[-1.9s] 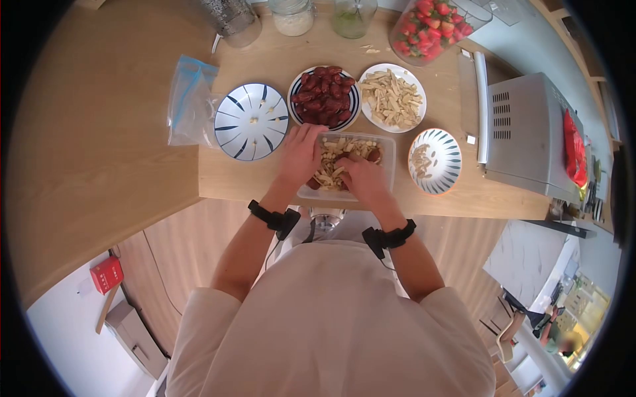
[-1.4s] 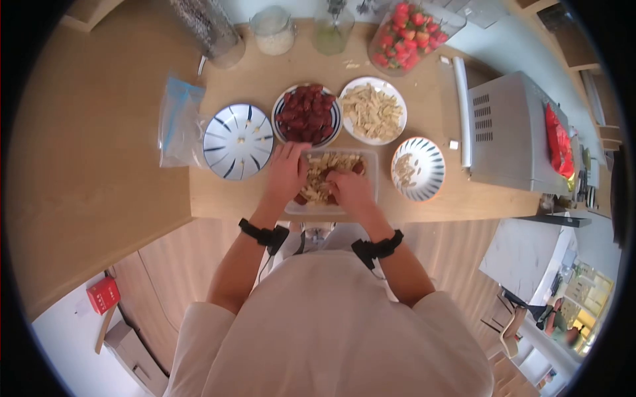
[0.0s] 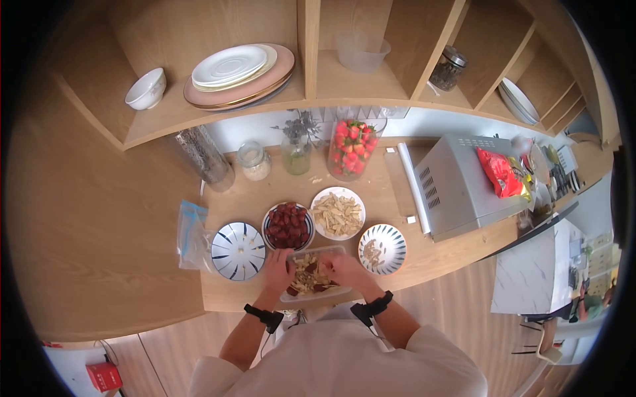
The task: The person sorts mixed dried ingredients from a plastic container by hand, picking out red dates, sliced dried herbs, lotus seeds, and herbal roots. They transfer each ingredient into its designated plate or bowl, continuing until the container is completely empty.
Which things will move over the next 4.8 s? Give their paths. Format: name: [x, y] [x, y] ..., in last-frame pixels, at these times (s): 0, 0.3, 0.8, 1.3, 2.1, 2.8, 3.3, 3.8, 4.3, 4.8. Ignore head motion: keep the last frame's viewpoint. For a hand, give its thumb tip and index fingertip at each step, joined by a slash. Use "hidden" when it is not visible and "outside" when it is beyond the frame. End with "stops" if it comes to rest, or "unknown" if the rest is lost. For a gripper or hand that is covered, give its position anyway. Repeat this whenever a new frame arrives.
small tan herbal root: hidden hidden hidden hidden hidden hidden [337, 279] [377, 249] hidden hidden
left hand: [290, 263]/[291, 251] [289, 263]/[291, 250] [288, 262]/[289, 251] [289, 263]/[290, 252] [289, 263]/[291, 252] [291, 264]/[293, 251] [292, 263]/[293, 251] [303, 264]/[304, 252] stops
right hand: [325, 267]/[325, 261] [322, 279]/[324, 276] [324, 279]/[324, 274] [319, 279]/[316, 274] [317, 279]/[317, 277] [332, 277]/[330, 275] [341, 281]/[339, 279] [379, 254]/[378, 249] [381, 260]/[381, 256] [330, 283]/[330, 280]

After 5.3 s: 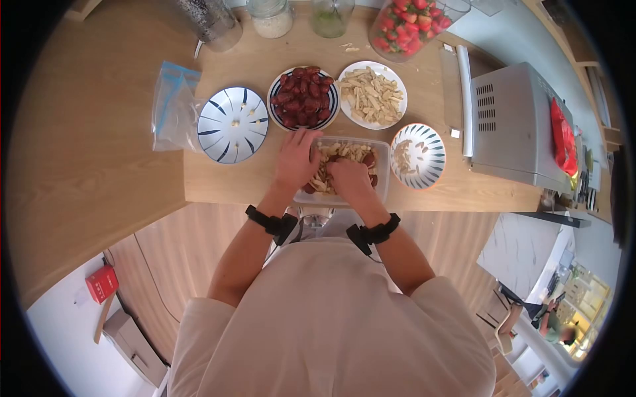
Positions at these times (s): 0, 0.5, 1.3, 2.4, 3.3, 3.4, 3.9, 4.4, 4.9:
small tan herbal root: hidden hidden hidden hidden [331, 172] [331, 170] [414, 159] hidden hidden
right hand: [335, 179]/[334, 174] [330, 182]/[329, 173] [329, 182]/[331, 182] [327, 182]/[327, 183] [334, 176]/[336, 175] [336, 174]/[338, 173] [416, 163]/[419, 162] [408, 175]/[410, 168] [364, 201]/[366, 187]

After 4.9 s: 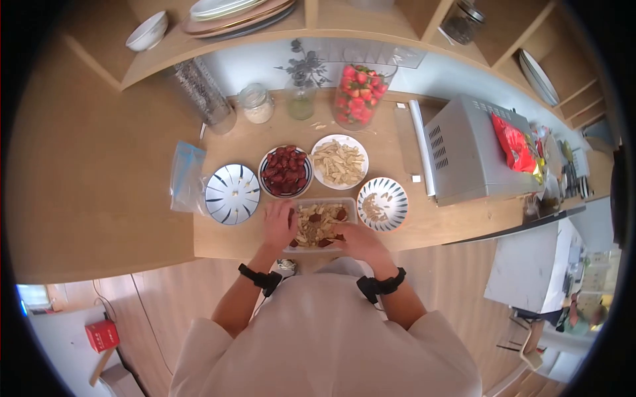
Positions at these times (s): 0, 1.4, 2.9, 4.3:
left hand: [293, 215]/[293, 205] [302, 231]/[303, 228] [337, 165]/[333, 163] [303, 230]/[299, 227]
right hand: [335, 243]/[336, 233] [335, 232]/[341, 230] [348, 234]/[353, 229] [329, 230]/[332, 227]

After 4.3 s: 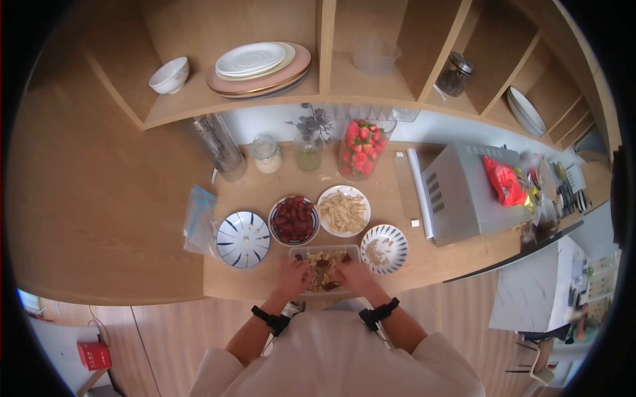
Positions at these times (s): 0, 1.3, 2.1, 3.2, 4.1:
dried red date: [322, 263] [322, 263] [320, 262] [305, 223] hidden
left hand: [311, 274]/[307, 272] [298, 268]/[298, 261] [294, 271]/[295, 260] [292, 267]/[293, 256] [324, 284]/[326, 278]
right hand: [335, 274]/[338, 272] [334, 268]/[331, 261] [322, 266]/[321, 258] [303, 224]/[305, 216] [334, 268]/[336, 266]

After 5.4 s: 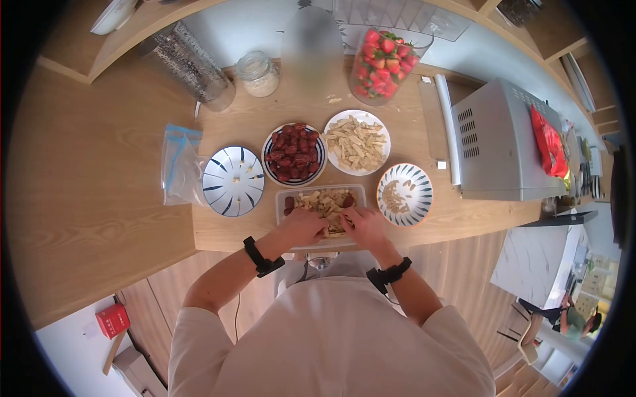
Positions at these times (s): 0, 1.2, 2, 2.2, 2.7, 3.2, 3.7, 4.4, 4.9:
dried red date: [321, 232] [283, 140] hidden hidden hidden hidden hidden hidden hidden
left hand: [320, 235]/[319, 230] [287, 142]/[285, 134] [290, 214]/[290, 202] [289, 217]/[288, 205] [291, 214]/[288, 205] [290, 214]/[291, 210] [290, 216]/[291, 211] [298, 194]/[298, 189] [304, 195]/[300, 193]
right hand: [343, 216]/[347, 216] [343, 216]/[345, 215] [344, 215]/[346, 214] [337, 212]/[341, 210] [349, 212]/[351, 209] [341, 203]/[341, 195] [329, 204]/[322, 196] [329, 206]/[324, 204] [327, 212]/[328, 210]

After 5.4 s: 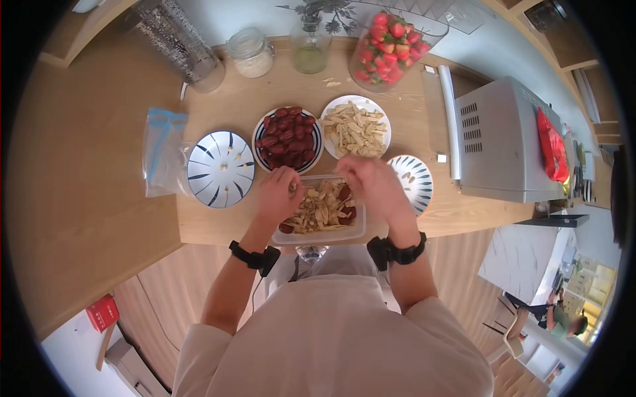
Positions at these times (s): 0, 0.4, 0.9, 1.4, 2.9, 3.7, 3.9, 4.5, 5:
pale dried herb slice: [338, 171] [362, 126] [361, 127] hidden hidden hidden hidden hidden hidden
right hand: [347, 173]/[345, 169] [365, 130]/[364, 125] [364, 132]/[363, 124] [379, 158]/[381, 151] [366, 121]/[370, 120] [376, 128]/[374, 124] [370, 123]/[369, 122] [370, 128]/[370, 127] [379, 124]/[378, 122]

